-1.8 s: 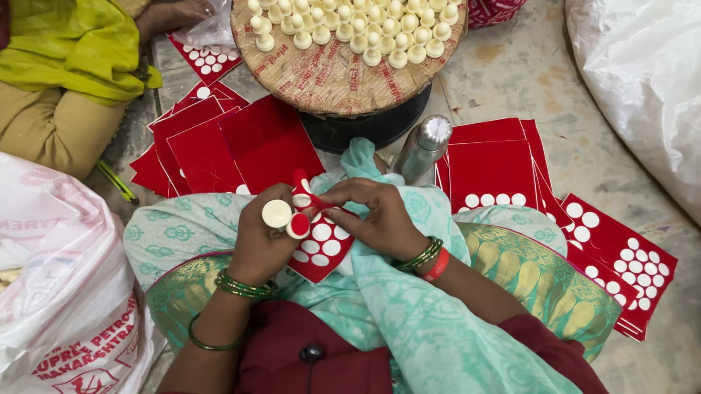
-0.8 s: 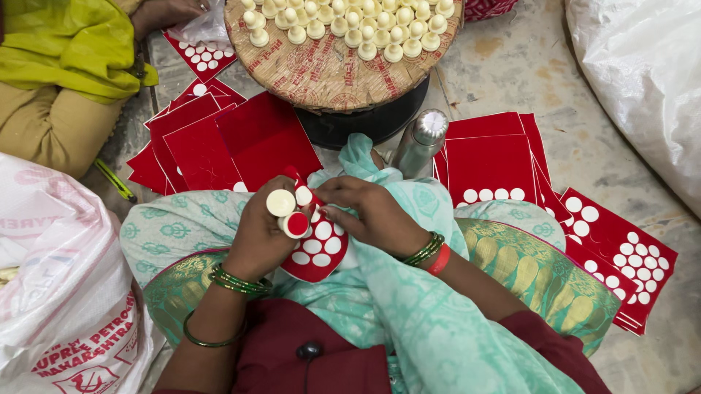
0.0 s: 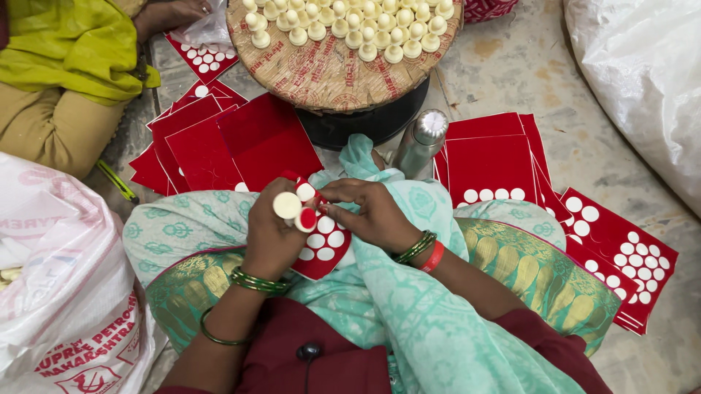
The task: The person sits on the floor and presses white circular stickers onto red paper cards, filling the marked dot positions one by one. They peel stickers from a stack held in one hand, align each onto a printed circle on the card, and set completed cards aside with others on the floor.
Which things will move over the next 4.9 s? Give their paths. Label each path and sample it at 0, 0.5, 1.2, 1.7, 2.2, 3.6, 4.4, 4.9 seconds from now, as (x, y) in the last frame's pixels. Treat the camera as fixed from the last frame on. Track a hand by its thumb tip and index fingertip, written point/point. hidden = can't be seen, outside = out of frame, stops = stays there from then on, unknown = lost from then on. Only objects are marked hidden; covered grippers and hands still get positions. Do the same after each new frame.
red sticker sheet, mostly peeled: (321, 239) (322, 236) (330, 243) (333, 244) (341, 238) (291, 208) (306, 221) (314, 190)
pair of cream chess pawns: (297, 212) (288, 206) (324, 218) (323, 218) (341, 235) hidden hidden hidden
pair of cream chess pawns: (361, 38) (361, 38) (361, 38) (361, 38) (361, 38) (361, 38) (358, 41) (221, 120)
left hand: (316, 203)/(302, 200) (315, 203)/(306, 198) (331, 216)/(324, 199) (323, 215)/(321, 191) (347, 233)/(339, 198) unknown
right hand: (325, 212)/(316, 195) (334, 203)/(327, 194) (328, 220)/(338, 214) (334, 226)/(328, 215) (334, 222)/(341, 211) (325, 199)/(324, 188) (327, 209)/(325, 196) (351, 177)/(351, 172)

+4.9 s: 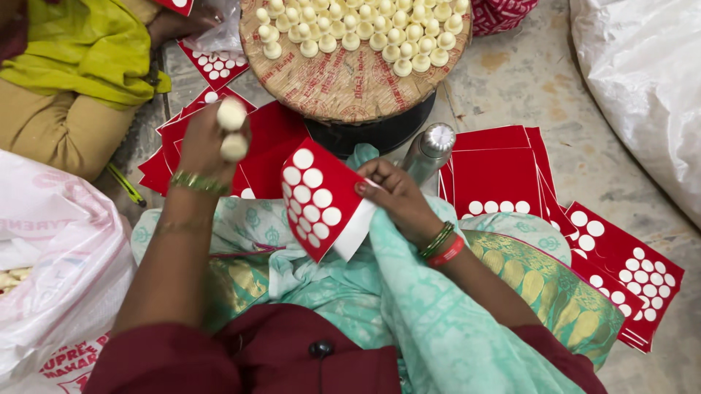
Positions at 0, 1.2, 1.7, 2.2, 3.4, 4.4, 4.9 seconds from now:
red sticker sheet, mostly peeled: (322, 200) (348, 209) (335, 208) (340, 201) (331, 202) (332, 206) (331, 200)
pair of cream chess pawns: (232, 129) (318, 243) (317, 240) (316, 245) (314, 241) (314, 247) (308, 231)
left hand: (230, 89)/(243, 101) (333, 214)/(333, 218) (330, 211)/(334, 208) (331, 219)/(333, 216) (327, 218)/(327, 212) (330, 226)/(333, 217) (315, 197)/(317, 200)
right hand: (359, 188)/(358, 183) (364, 186)/(369, 176) (345, 226)/(340, 208) (346, 227)/(341, 179) (336, 227)/(341, 209) (345, 230)/(352, 220) (373, 187)/(375, 180)

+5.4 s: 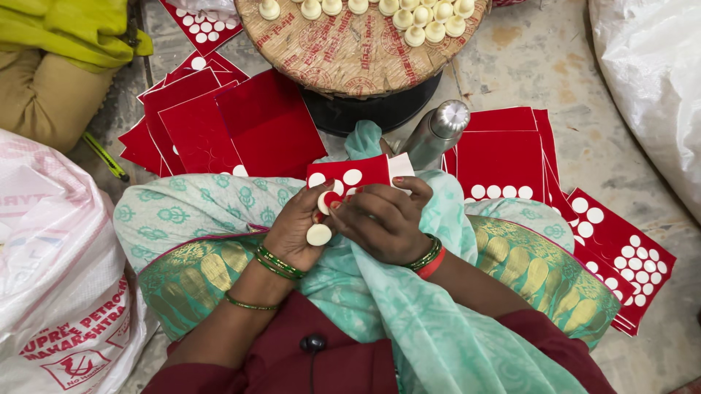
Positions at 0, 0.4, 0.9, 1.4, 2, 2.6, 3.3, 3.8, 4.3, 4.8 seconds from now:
red sticker sheet, mostly peeled: (353, 177) (352, 177) (351, 175) (350, 174) (334, 169) (330, 170) (340, 169) (341, 186) (340, 195) (342, 199)
pair of cream chess pawns: (323, 219) (323, 220) (322, 217) (322, 216) (309, 215) (321, 219) (279, 213) (289, 222) (296, 230) (304, 229)
left hand: (326, 181)/(338, 183) (328, 182)/(341, 181) (327, 181)/(341, 181) (327, 178)/(340, 181) (314, 178)/(321, 182) (321, 183)/(326, 184) (286, 180)/(288, 165) (310, 192)/(315, 180) (320, 208)/(326, 206) (328, 207)/(331, 206)
right hand: (334, 216)/(342, 212) (332, 219)/(340, 213) (332, 218)/(339, 212) (333, 215)/(341, 212) (334, 227)/(325, 210) (338, 201)/(343, 194) (373, 164)/(366, 163) (371, 172)/(363, 183) (358, 179)/(357, 197) (350, 182)/(350, 186)

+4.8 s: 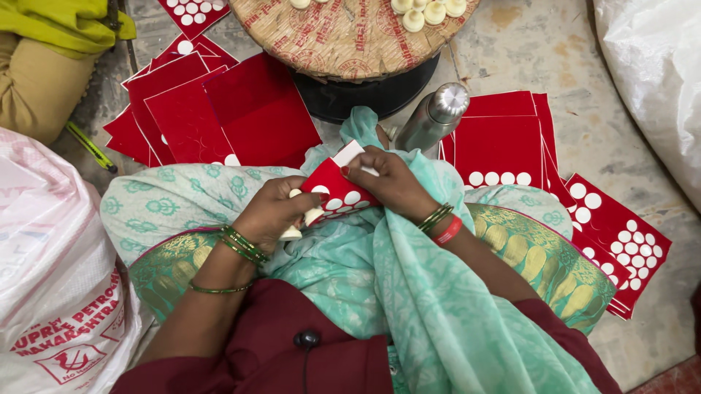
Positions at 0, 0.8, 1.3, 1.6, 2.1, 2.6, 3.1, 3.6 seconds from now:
red sticker sheet, mostly peeled: (337, 188) (323, 175) (323, 180) (337, 166) (349, 167) (347, 166) (355, 163) (360, 159)
pair of cream chess pawns: (299, 220) (304, 210) (309, 219) (287, 196) (309, 199) (308, 200) (313, 207) (319, 202)
left hand: (324, 196)/(326, 196) (321, 191)/(321, 189) (327, 204)/(316, 203) (294, 165)/(293, 171) (311, 174)/(317, 177) (309, 174)/(317, 175) (311, 175)/(325, 182) (313, 171)/(323, 179)
right hand: (346, 171)/(346, 175) (332, 200)/(334, 189) (348, 194)/(347, 194) (368, 176)/(377, 174) (320, 225)/(322, 228) (312, 230)/(315, 225) (310, 235)/(300, 213) (326, 198)/(317, 206)

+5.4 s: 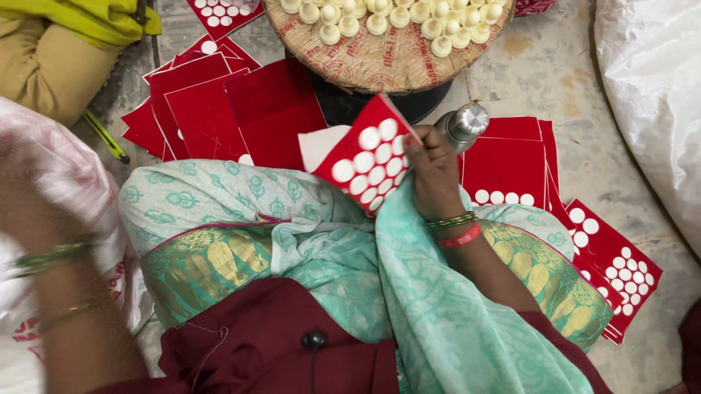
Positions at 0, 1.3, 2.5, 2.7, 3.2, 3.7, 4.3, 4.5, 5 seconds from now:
red sticker sheet, mostly peeled: (367, 156) (638, 137) (650, 139) (178, 54) hidden hidden hidden hidden hidden
red sticker sheet, partly peeled: (503, 174) (503, 174) (503, 174) (503, 174) (503, 174) (503, 174) (498, 160) (502, 165) (515, 174)
right hand: (408, 139)/(402, 143) outside (661, 225)/outside (658, 208)/outside (610, 202)/(638, 190) (558, 166)/(573, 150) (481, 158)/(492, 122) (496, 144)/(511, 129) (557, 190)/(564, 175)

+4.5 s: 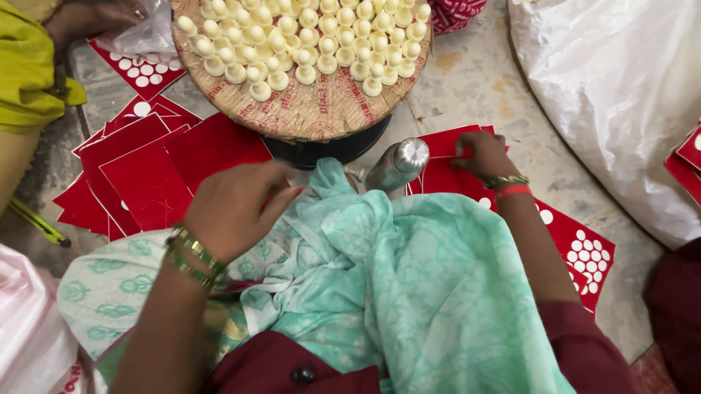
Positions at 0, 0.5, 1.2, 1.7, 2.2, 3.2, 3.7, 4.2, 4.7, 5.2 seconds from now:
red sticker sheet, partly peeled: (455, 181) (453, 202) (278, 158) (252, 160) (271, 165) (269, 155) (273, 163) (273, 155) (264, 159) (264, 165)
pair of cream chess pawns: (381, 76) (381, 76) (381, 76) (381, 76) (366, 71) (237, 183) (245, 185) (248, 181) (255, 192) (190, 193)
single cream chess pawn: (409, 61) (409, 61) (409, 61) (409, 61) (409, 61) (409, 61) (390, 74) (272, 162) (279, 167) (219, 180)
left hand: (292, 195)/(283, 183) (352, 243)/(342, 178) (258, 169)/(262, 156) (240, 165)/(147, 121) (258, 175)/(238, 129) (238, 162)/(264, 154) (246, 163)/(267, 154) (250, 166)/(271, 156) (260, 178)/(271, 176) (224, 184)/(212, 165)
right hand: (444, 165)/(455, 149) (500, 222)/(504, 207) (335, 152)/(344, 99) (318, 139)/(325, 114) (347, 76)/(342, 54) (276, 178)/(272, 162) (367, 80)/(372, 69) (262, 191)/(257, 174) (305, 136)/(317, 112) (336, 130)/(348, 111)

